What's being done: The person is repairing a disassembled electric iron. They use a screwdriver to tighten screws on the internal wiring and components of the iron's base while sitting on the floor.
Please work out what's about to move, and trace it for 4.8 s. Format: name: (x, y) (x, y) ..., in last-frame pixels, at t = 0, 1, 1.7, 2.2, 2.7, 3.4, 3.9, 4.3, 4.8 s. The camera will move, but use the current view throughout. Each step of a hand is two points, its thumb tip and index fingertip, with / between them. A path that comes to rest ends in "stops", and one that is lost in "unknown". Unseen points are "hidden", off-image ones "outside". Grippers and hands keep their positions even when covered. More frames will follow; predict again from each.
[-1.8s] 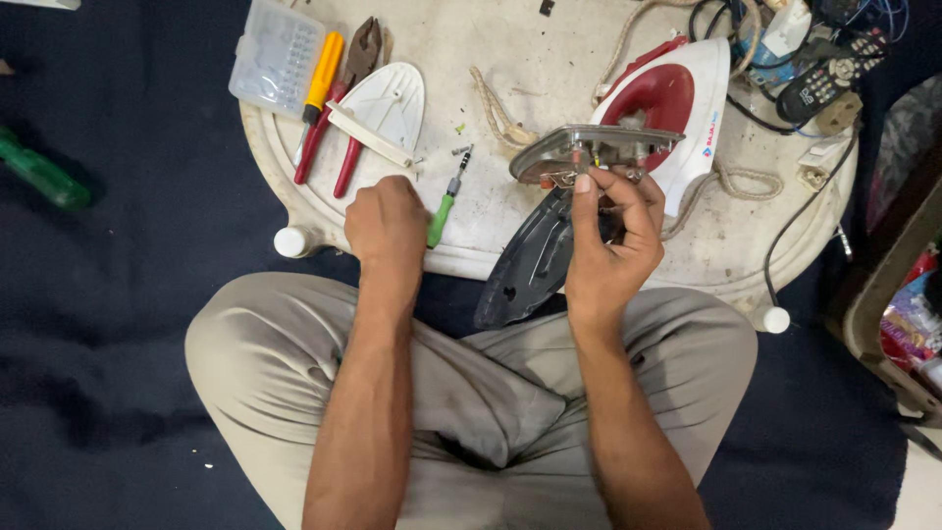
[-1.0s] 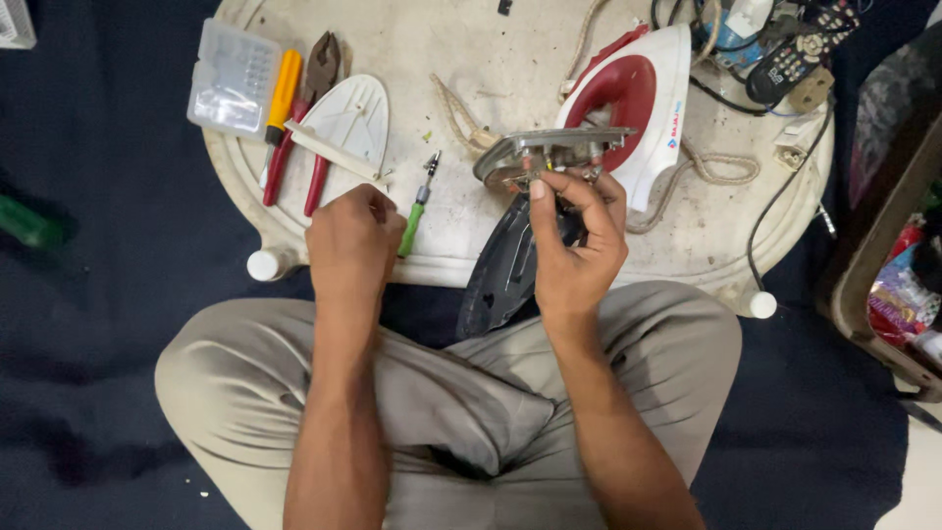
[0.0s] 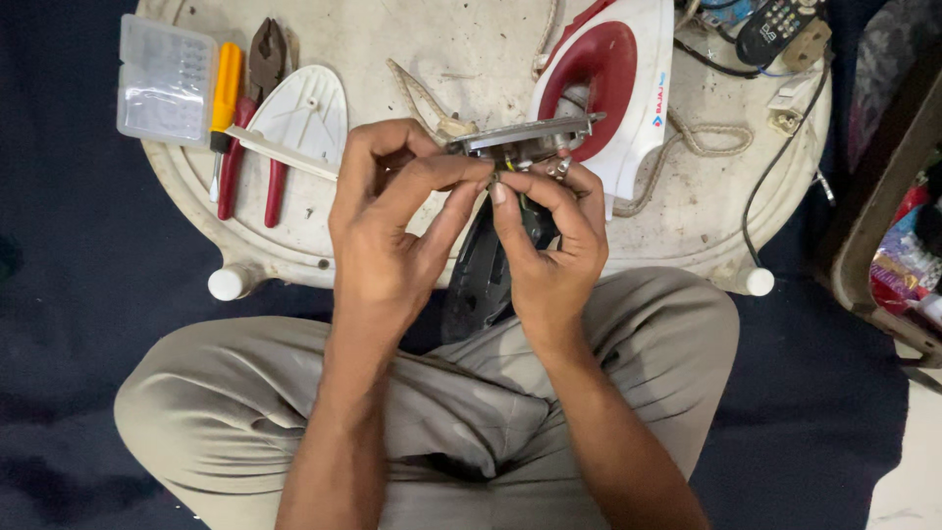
left hand: (481, 188)/(475, 158) (488, 197)/(494, 164) (486, 197)/(494, 160) (497, 184)/(495, 156) (478, 199)/(483, 156) (502, 185)/(490, 152) (499, 187)/(486, 168) (505, 186)/(493, 160) (499, 188)/(496, 162)

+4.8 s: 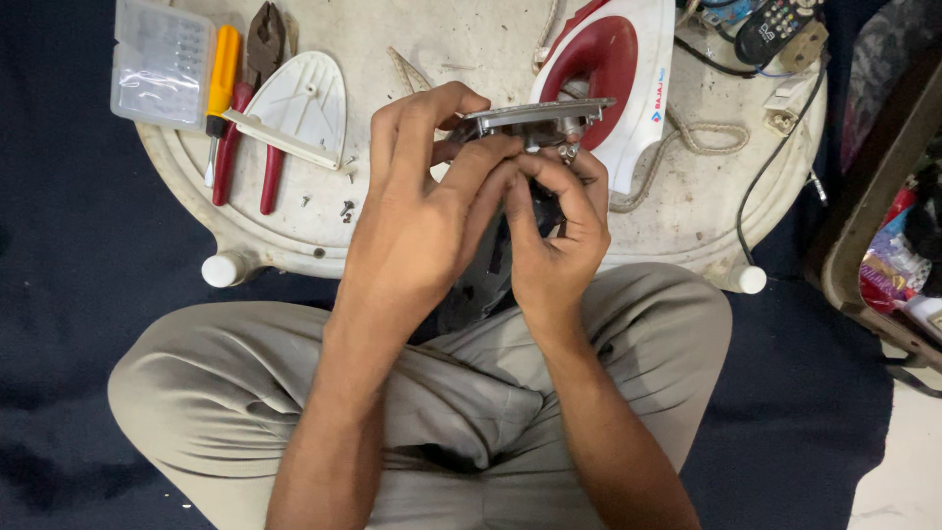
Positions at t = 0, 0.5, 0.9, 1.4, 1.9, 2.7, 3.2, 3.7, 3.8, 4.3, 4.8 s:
left hand: (507, 173)/(505, 146) (503, 175)/(503, 141) (512, 170)/(503, 138) (512, 177)/(502, 138) (504, 182)/(502, 140) (493, 185)/(497, 135) (501, 183)/(498, 142) (505, 184)/(498, 147) (494, 192)/(494, 145) (495, 184)/(487, 144) (492, 192)/(500, 142)

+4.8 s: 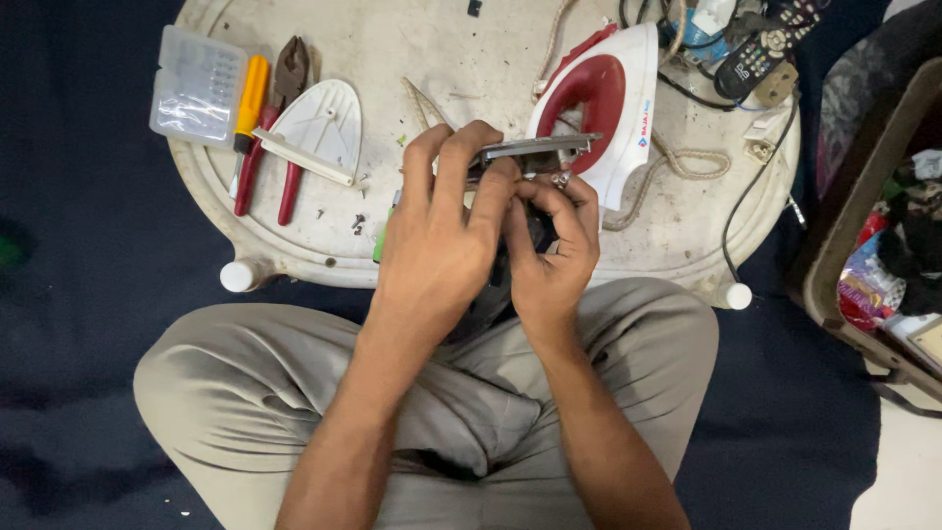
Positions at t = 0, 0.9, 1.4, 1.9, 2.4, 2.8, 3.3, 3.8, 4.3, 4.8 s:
green-handled screwdriver: (383, 240) (399, 200) (378, 177) (452, 135) (469, 135) (477, 130) (511, 133) (488, 139) (497, 163) (526, 181)
metal iron soleplate: (530, 153) (523, 160) (522, 158) (514, 154) (516, 154) (517, 153) (515, 157) (510, 163) (526, 157) (531, 156)
black plastic iron cover: (495, 286) (479, 278) (481, 275) (480, 273) (480, 274) (480, 274) (475, 279) (472, 284) (476, 297) (481, 308)
left hand: (499, 206)/(507, 161) (395, 216)/(388, 202) (385, 182)/(361, 142) (459, 158)/(433, 102) (477, 159)/(455, 99) (484, 155)/(465, 102) (517, 165)/(490, 98) (514, 154)/(477, 97) (524, 158)/(512, 115) (555, 180)/(550, 123)
right hand: (512, 205)/(523, 188) (516, 195)/(525, 181) (511, 197)/(522, 181) (497, 198)/(509, 182) (495, 200)/(507, 184) (496, 201)/(507, 185) (493, 208)/(508, 189) (488, 218)/(502, 198) (488, 223)/(508, 192) (485, 221)/(497, 193)

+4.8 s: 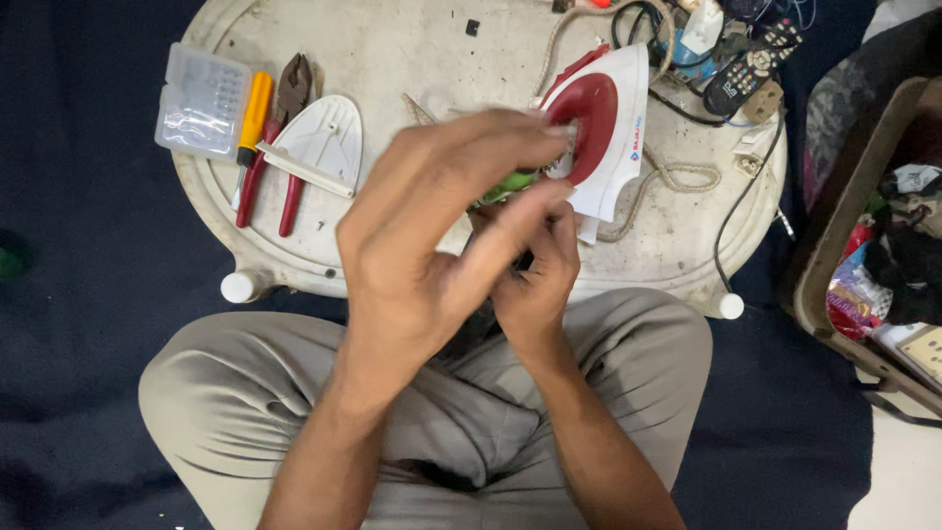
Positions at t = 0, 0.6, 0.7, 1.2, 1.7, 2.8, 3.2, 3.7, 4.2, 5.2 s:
green-handled screwdriver: (508, 185) (523, 168) (526, 166) (530, 180) (533, 193) (546, 170) (505, 162) (341, 180) (412, 215) (403, 196)
metal iron soleplate: (526, 172) (531, 171) (516, 172) (535, 177) (535, 176) (526, 178) (508, 177) (517, 169) (519, 167) (502, 153)
black plastic iron cover: (478, 319) (476, 300) (479, 303) (483, 308) (481, 313) (478, 301) (477, 289) (481, 280) (489, 277) (506, 258)
left hand: (544, 191)/(537, 136) (529, 173)/(524, 118) (536, 176)/(520, 126) (538, 185)/(539, 139) (544, 190)/(524, 139) (534, 189)/(525, 141) (498, 189)/(485, 142) (303, 139)/(260, 127) (408, 189)/(377, 174) (507, 203)/(483, 190)
right hand: (482, 234)/(494, 207) (486, 225)/(504, 205) (487, 233)/(506, 205) (482, 242)/(502, 212) (484, 244)/(503, 214) (483, 238)/(499, 212) (483, 227)/(496, 209) (503, 210)/(521, 198) (519, 202)/(573, 176) (545, 193)/(536, 168)

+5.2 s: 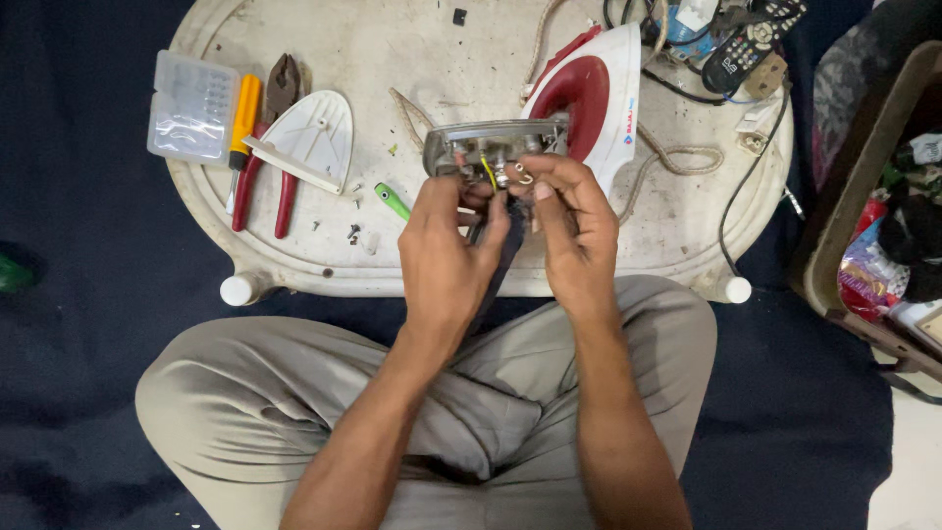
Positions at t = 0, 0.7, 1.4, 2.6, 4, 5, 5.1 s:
metal iron soleplate: (495, 149) (492, 146) (472, 151) (482, 137) (482, 155) (427, 137) (425, 136)
black plastic iron cover: (503, 256) (477, 265) (463, 257) (474, 260) (478, 269) (460, 252) (459, 254)
left hand: (502, 199)/(477, 188) (481, 204)/(464, 195) (439, 183)/(446, 196) (491, 181)/(456, 193) (493, 202)/(495, 174) (454, 165)/(438, 162) (453, 166)/(435, 160)
right hand: (541, 187)/(530, 163) (528, 193)/(554, 168) (528, 188)/(530, 172) (516, 189)/(520, 179) (510, 201)/(510, 187) (507, 248)/(499, 228) (532, 218)/(522, 195)

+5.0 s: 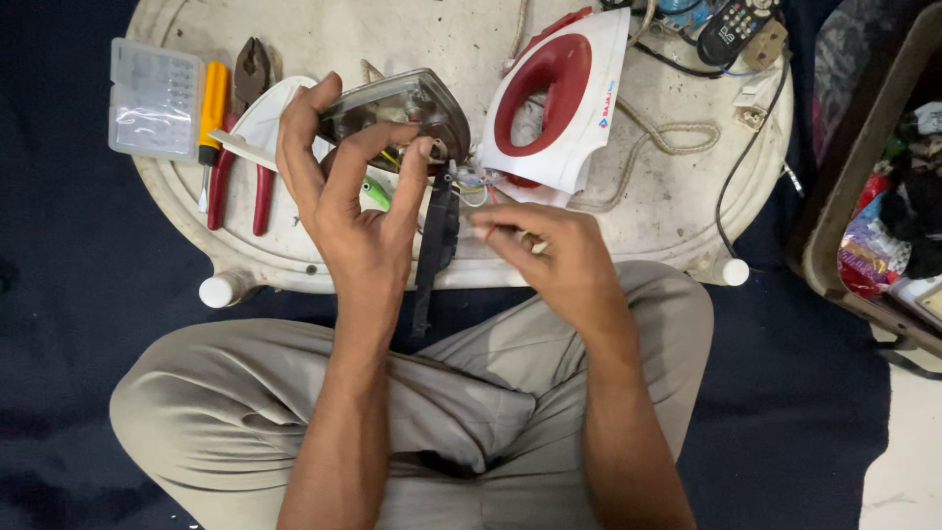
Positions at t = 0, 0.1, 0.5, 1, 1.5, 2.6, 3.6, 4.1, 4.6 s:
metal iron soleplate: (395, 118) (393, 117) (392, 116) (426, 131) (438, 136) (449, 138) (444, 135) (448, 130) (453, 129)
black plastic iron cover: (437, 243) (436, 245) (448, 241) (469, 251) (471, 255) (460, 266) (454, 266) (452, 262) (449, 259)
red and white iron housing: (555, 103) (554, 100) (555, 81) (559, 86) (560, 90) stops
left hand: (426, 148)/(409, 145) (425, 149)/(404, 144) (423, 150)/(402, 140) (454, 171)/(440, 148) (464, 178)/(435, 149) (478, 183)/(450, 168) (462, 180)/(442, 167) (451, 205)/(421, 203) (434, 205)/(421, 187)
right hand: (488, 235)/(479, 214) (514, 203)/(504, 177) (558, 169)/(542, 137) (555, 152)/(558, 102) (525, 158)/(532, 138) (504, 175)/(506, 155) (506, 182)/(510, 165) (520, 169)/(532, 152) (492, 176)/(495, 160)

